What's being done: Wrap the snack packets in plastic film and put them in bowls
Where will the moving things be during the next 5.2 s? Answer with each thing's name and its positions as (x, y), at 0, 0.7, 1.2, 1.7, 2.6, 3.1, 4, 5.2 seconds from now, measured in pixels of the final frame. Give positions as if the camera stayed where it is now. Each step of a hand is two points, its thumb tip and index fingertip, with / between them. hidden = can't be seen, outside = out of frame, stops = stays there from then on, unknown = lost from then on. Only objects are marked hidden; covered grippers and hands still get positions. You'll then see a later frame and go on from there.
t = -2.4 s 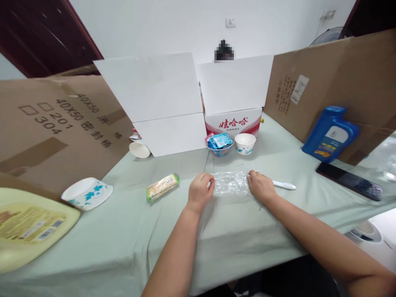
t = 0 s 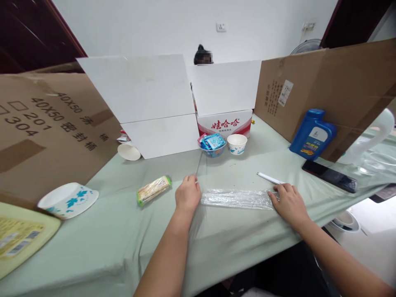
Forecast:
clear plastic film: (237, 199) (233, 195) (235, 196) (233, 200) (234, 185) (213, 186) (227, 192) (233, 135)
left hand: (197, 185)/(199, 182) (243, 230)/(249, 208) (243, 231)/(251, 206) (239, 237)/(246, 207) (235, 200)/(230, 195) (219, 182)/(215, 182) (231, 190)/(229, 185) (209, 178)/(208, 178)
right hand: (270, 192)/(274, 190) (261, 194)/(256, 196) (229, 176)/(227, 175) (226, 187)/(220, 185) (240, 169)/(245, 170) (230, 201)/(227, 175) (229, 187)/(228, 182) (237, 133)/(237, 136)

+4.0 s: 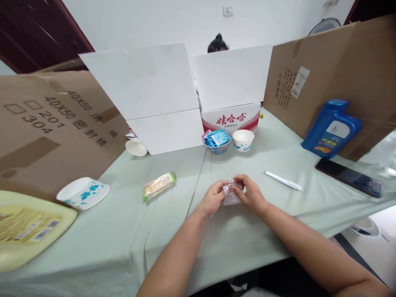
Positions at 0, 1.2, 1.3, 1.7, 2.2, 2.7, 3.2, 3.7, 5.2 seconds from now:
clear plastic film: (231, 192) (239, 131) (240, 134) hidden hidden hidden hidden hidden hidden
clear plastic film: hidden hidden hidden hidden hidden (230, 181) (232, 182) (239, 183) (235, 188)
green-edged cracker packet: (159, 186) (159, 186) (159, 186) (159, 186) (167, 183) (229, 181) (230, 183) (233, 183) (229, 181)
left hand: (234, 190)/(233, 185) (212, 176)/(211, 177) (215, 179)/(216, 178) (212, 181)/(214, 178) (201, 181)/(204, 177) (224, 191)/(224, 180) (223, 191)/(225, 176) (221, 187)/(225, 187) (215, 192)/(218, 195)
right hand: (233, 187)/(232, 181) (243, 128)/(243, 132) (243, 129)/(245, 131) (212, 133)/(211, 132) (180, 186)/(171, 182) (238, 169)/(238, 167) (255, 176)/(251, 172) (262, 174)/(260, 169) (250, 185)/(249, 188)

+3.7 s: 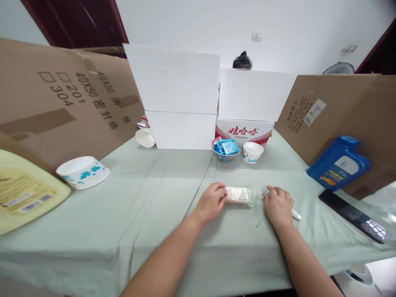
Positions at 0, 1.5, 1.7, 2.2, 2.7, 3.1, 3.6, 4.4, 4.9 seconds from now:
clear plastic film: (243, 196) (239, 201) (235, 203) (237, 204) (239, 208) (235, 211) (230, 208) (240, 203) (236, 203)
green-edged cracker packet: (238, 196) (235, 193) (231, 194) (237, 160) (221, 141) stops
left hand: (224, 197)/(229, 198) (219, 201)/(221, 204) (218, 202)/(222, 185) (220, 217)/(218, 188) (219, 219)/(218, 193) (219, 208)/(213, 186) (213, 199)/(213, 186) (212, 207)/(207, 203) (205, 187)/(205, 184)
right hand: (267, 193)/(265, 187) (256, 202)/(252, 204) (239, 202)/(236, 191) (244, 158)/(239, 157) (222, 149)/(224, 138) (230, 191)/(226, 190) (228, 210)/(229, 186) (280, 232)/(276, 230) (261, 192)/(262, 188)

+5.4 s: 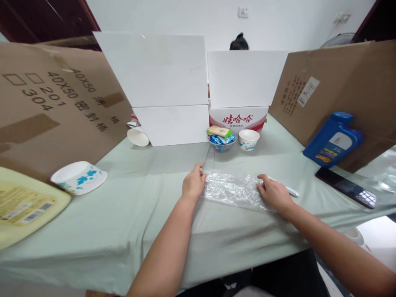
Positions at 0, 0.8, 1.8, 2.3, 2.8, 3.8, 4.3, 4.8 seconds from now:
clear plastic film: (233, 190) (238, 192) (244, 206) (247, 195) (247, 199) (251, 213) (246, 197) (243, 194)
left hand: (203, 175)/(203, 167) (219, 197)/(222, 180) (213, 213)/(214, 205) (211, 198)/(212, 200) (215, 185)/(216, 184) (242, 216)/(247, 215) (228, 212)/(242, 188) (236, 207)/(242, 199)
right hand: (259, 184)/(258, 178) (253, 184)/(251, 177) (279, 230)/(267, 223) (286, 208)/(278, 208) (279, 200)/(279, 197) (288, 243)/(272, 240) (247, 182)/(243, 179) (241, 182)/(241, 176)

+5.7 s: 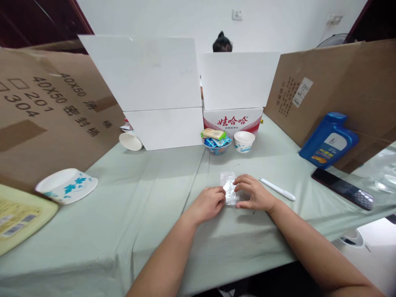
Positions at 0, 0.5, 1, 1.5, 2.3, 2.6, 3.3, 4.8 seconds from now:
clear plastic film: (230, 189) (230, 192) (231, 191) (227, 191) (239, 152) hidden hidden hidden
white paper bowl with blue leaf print: (244, 141) (244, 141) (244, 141) (244, 141) (244, 141) (243, 140) (271, 137) (266, 122)
blue bowl of blue snack packets: (217, 145) (217, 145) (217, 145) (217, 145) (217, 145) (217, 145) (217, 145) (271, 142)
left hand: (222, 202)/(226, 204) (224, 204)/(226, 186) (222, 196)/(228, 185) (225, 197)/(230, 192) (225, 201)/(229, 187) (225, 202)/(229, 194) stops
right hand: (235, 208)/(234, 194) (236, 194)/(237, 199) (235, 188)/(234, 181) (231, 196)/(226, 190) (245, 153)/(239, 153) (237, 140)/(239, 136) (275, 140)/(277, 134) (281, 148)/(281, 148)

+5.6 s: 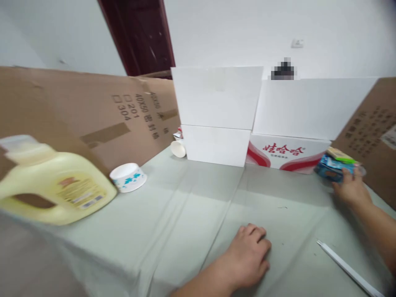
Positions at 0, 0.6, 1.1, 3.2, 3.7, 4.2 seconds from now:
white paper bowl with blue leaf print: (178, 149) (178, 149) (177, 147) (159, 148) stops
white bowl of assorted snack packets: (179, 134) (179, 134) (179, 134) hidden hidden (179, 173)
left hand: (271, 267)/(272, 250) (247, 259)/(245, 249) (185, 147)/(184, 142) unknown
right hand: (331, 180)/(342, 167) (210, 196)/(208, 196) (207, 199)/(206, 203) (207, 200)/(204, 202) (206, 198)/(205, 200) (204, 241)/(207, 217)

